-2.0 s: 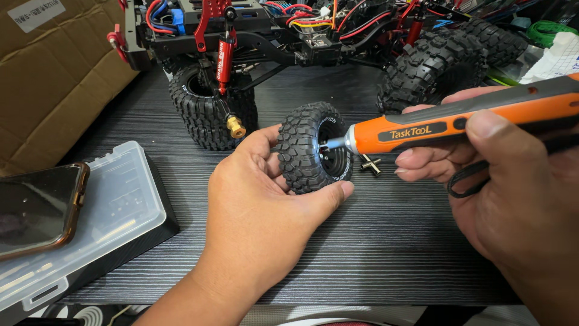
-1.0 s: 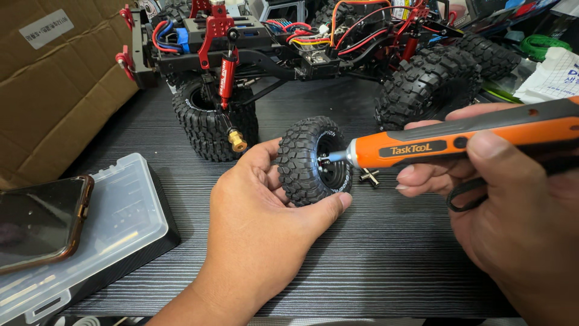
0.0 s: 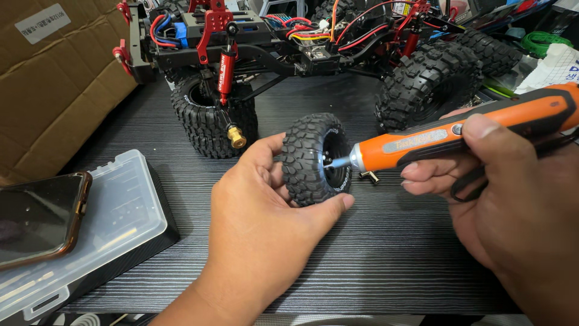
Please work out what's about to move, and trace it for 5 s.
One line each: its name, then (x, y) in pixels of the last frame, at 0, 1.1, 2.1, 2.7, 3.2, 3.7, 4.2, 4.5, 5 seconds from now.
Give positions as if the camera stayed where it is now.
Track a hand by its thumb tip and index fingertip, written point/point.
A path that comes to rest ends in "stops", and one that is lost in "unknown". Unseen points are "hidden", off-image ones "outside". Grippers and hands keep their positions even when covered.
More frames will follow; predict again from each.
left hand: (348, 201)/(307, 140) (341, 194)/(309, 142) (336, 194)/(309, 148) (341, 198)/(311, 146) (342, 194)/(313, 143) (342, 191)/(312, 140) (340, 191)/(313, 146) stops
right hand: (483, 122)/(454, 113) (486, 141)/(456, 119) (488, 141)/(462, 116) (480, 134)/(458, 119) (483, 142)/(460, 127) (485, 139)/(459, 123) (496, 136)/(470, 120) (490, 138)/(466, 116) (477, 142)/(457, 124)

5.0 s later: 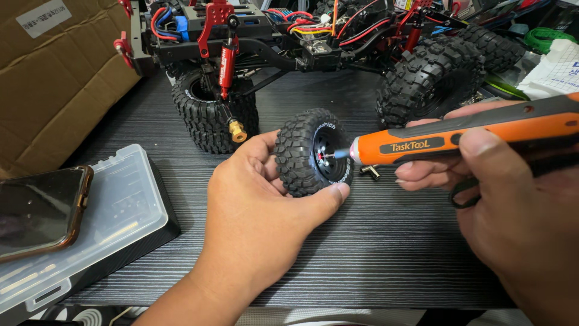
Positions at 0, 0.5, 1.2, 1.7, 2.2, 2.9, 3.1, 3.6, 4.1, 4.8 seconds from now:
orange electric screwdriver: (466, 133) (470, 134) (471, 130) (469, 144) (473, 153) (467, 142) (468, 146) (473, 150) (474, 150) (470, 145)
left hand: (340, 188)/(312, 138) (339, 193)/(312, 145) (343, 189)/(316, 144) (328, 169)/(291, 138) (327, 161)/(297, 143) (334, 162)/(305, 139) (330, 168)/(296, 144) (334, 163)/(308, 140) (336, 163)/(307, 141) (332, 160)/(306, 146)
right hand: (481, 136)/(461, 118) (484, 132)/(464, 119) (494, 128)/(467, 112) (492, 142)/(474, 120) (495, 149)/(478, 125) (489, 137)/(465, 121) (489, 143)/(468, 122) (492, 152)/(471, 125) (495, 147)/(476, 123) (494, 145)/(473, 122)

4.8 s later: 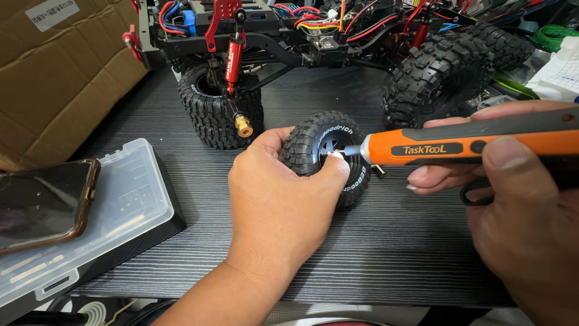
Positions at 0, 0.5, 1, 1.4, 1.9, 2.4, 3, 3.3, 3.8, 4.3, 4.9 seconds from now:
orange electric screwdriver: (480, 140) (480, 144) (478, 143) (486, 145) (482, 155) (483, 153) (479, 150) (485, 145) (489, 138) (496, 132) (489, 138)
left hand: (338, 154)/(311, 141) (341, 165)/(305, 144) (338, 165)/(296, 141) (342, 159)/(310, 133) (341, 160)/(312, 136) (337, 164)/(308, 141) (338, 160)/(312, 140) (334, 156)/(309, 140) (310, 145)/(315, 153) stops
right hand: (506, 140)/(484, 117) (505, 141)/(478, 117) (500, 140)/(477, 116) (510, 146)/(483, 123) (503, 157)/(482, 129) (505, 153)/(485, 124) (501, 148)/(478, 120) (511, 144)/(484, 131) (514, 137)/(489, 120) (529, 129)/(494, 116) (473, 130)/(475, 112)

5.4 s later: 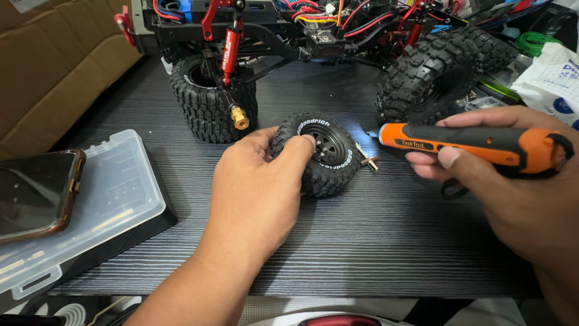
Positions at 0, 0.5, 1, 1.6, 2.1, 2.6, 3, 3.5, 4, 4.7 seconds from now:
orange electric screwdriver: (461, 145) (433, 154) (407, 156) (408, 154) (371, 127) stops
black wheel rim half: (323, 146) (321, 146) (319, 145) (325, 147) (326, 147) (326, 148) (325, 154) (325, 153) (332, 152) (337, 156)
left hand: (305, 138)/(297, 139) (314, 144)/(276, 123) (325, 156)/(288, 128) (308, 145)/(292, 127) (297, 133)/(306, 138) (295, 139)/(306, 138) (292, 136)/(309, 149) (291, 139)/(306, 156) (294, 135)/(310, 151) (296, 130)/(312, 146)
right hand: (452, 140)/(453, 120) (422, 167)/(431, 135) (409, 181)/(427, 147) (417, 167)/(438, 136) (331, 173)/(341, 129) (322, 167)/(338, 134) (313, 176)/(339, 140) (312, 180)/(345, 141) (317, 174)/(328, 137) (343, 189)/(337, 143)

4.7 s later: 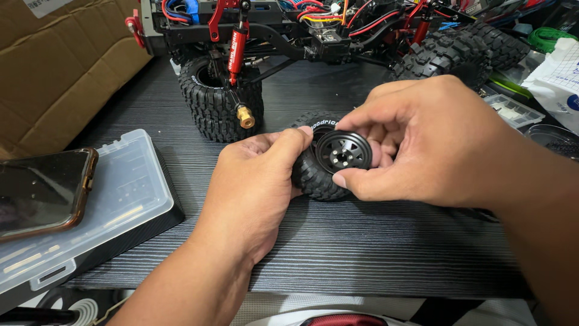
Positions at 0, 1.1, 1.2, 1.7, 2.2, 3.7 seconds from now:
black BFGoodrich RC tire: (323, 155) (302, 186) (301, 186) (303, 183) (304, 181) (352, 184)
left hand: (303, 128)/(319, 145) (268, 152)/(285, 168) (271, 147)/(287, 164) (271, 149)/(287, 167) (268, 148)/(286, 162) (342, 184)/(346, 165)
right hand: (349, 186)/(344, 142) (337, 175)/(349, 131) (339, 173)/(350, 131) (346, 169)/(348, 129) (348, 175)/(351, 128) (355, 178)/(347, 147)

